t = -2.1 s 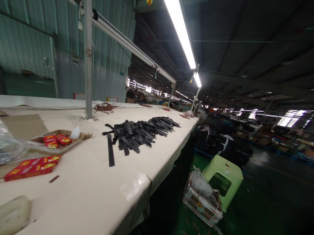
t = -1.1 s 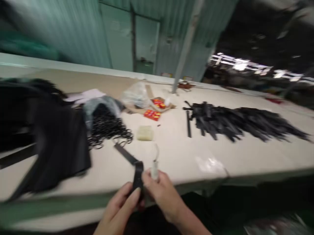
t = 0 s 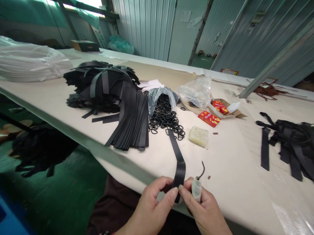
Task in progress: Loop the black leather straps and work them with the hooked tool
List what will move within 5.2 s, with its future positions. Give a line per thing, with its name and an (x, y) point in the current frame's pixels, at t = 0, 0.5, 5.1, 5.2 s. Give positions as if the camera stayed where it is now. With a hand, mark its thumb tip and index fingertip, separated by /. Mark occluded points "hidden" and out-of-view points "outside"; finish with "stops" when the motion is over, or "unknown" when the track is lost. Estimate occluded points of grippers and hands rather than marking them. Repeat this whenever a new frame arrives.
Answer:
white-handled hooked tool: (197, 188) (185, 209) (151, 127) (145, 127)
black leather strap: (180, 168) (173, 174) hidden hidden
left hand: (176, 189)/(178, 190) (170, 188)/(164, 200) (143, 164)/(137, 177) (139, 165)/(133, 178)
right hand: (178, 186)/(182, 195) (183, 196)/(171, 183) (146, 134)/(152, 136) (139, 133)/(145, 134)

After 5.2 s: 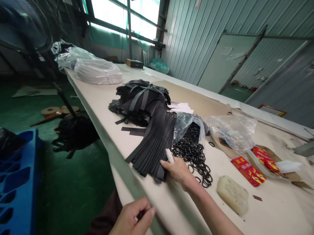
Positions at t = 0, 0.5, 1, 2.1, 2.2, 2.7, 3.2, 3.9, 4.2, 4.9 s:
white-handled hooked tool: (170, 157) outside hidden (191, 165) (192, 163) (188, 163) (193, 206) (188, 201) outside outside
black leather strap: (162, 164) (173, 205) (159, 213) (149, 197) (148, 201) (152, 201) (166, 202) (168, 195) (163, 213) (168, 231)
black D-ring: hidden hidden hidden hidden hidden hidden (174, 194) (163, 200) (168, 217) hidden
left hand: (155, 206)/(144, 222) (173, 175)/(178, 181) (174, 177)/(173, 185) (154, 176)/(164, 186) (154, 181)/(162, 190) (158, 192)/(155, 202) (169, 200)/(164, 212) (168, 196)/(166, 206) (164, 212)/(153, 234) outside
right hand: (162, 162)/(168, 165) outside unknown

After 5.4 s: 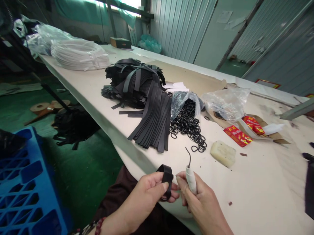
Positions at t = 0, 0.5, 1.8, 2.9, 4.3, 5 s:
white-handled hooked tool: (191, 181) (179, 211) (194, 225) (203, 184) (210, 201) outside
black leather strap: (167, 178) (171, 175) (181, 178) (179, 186) (173, 204) (177, 197)
left hand: (174, 184)/(182, 188) (174, 187)/(182, 185) (183, 192)/(191, 192) (185, 190)/(194, 195) (187, 223)/(195, 213) (181, 212)/(193, 205)
right hand: (178, 177)/(175, 185) (182, 196)/(173, 187) (197, 203)/(186, 198) (184, 181)/(183, 187) (181, 202)/(183, 201) outside/(174, 225)

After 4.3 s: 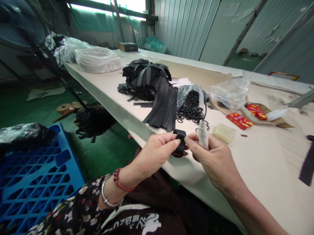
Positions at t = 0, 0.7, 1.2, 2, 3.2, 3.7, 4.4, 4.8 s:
white-handled hooked tool: (203, 136) (184, 169) (184, 169) hidden (202, 149) (247, 138) (247, 124) (257, 136)
black leather strap: (180, 140) (183, 137) (183, 137) (181, 137) (189, 139) (198, 135) (198, 132) (200, 136)
left hand: (188, 141)/(193, 142) (185, 143)/(193, 142) (186, 144)/(192, 142) (183, 143)/(187, 146) (193, 142)/(196, 143) (202, 139)/(203, 141) (199, 137)/(203, 137) (197, 140)/(206, 141)
right hand: (185, 138)/(187, 141) (192, 155)/(181, 148) (192, 153)/(182, 152) (190, 142)/(188, 153) (193, 144)/(193, 150) (240, 133)/(228, 136) (235, 120)/(233, 126) (250, 130)/(242, 133)

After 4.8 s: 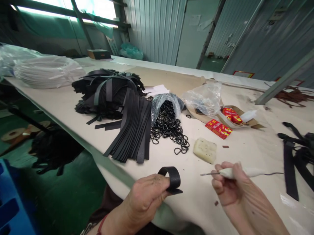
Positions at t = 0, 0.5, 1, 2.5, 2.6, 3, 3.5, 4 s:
white-handled hooked tool: (240, 172) (226, 193) (209, 187) hidden (223, 202) (188, 220) (176, 217) (189, 210)
black leather strap: (172, 178) (173, 187) (168, 204) (162, 210) (160, 210) (165, 207) (160, 206) (162, 208)
left hand: (167, 190)/(180, 187) (171, 204)/(180, 204) (172, 211)/(178, 224) (163, 218)/outside (161, 214)/(166, 234) (166, 220)/outside (161, 214)/(169, 224) (165, 216)/(172, 198)
right hand: (231, 163)/(223, 164) (212, 184)/(204, 186) (192, 179)/(190, 192) unknown

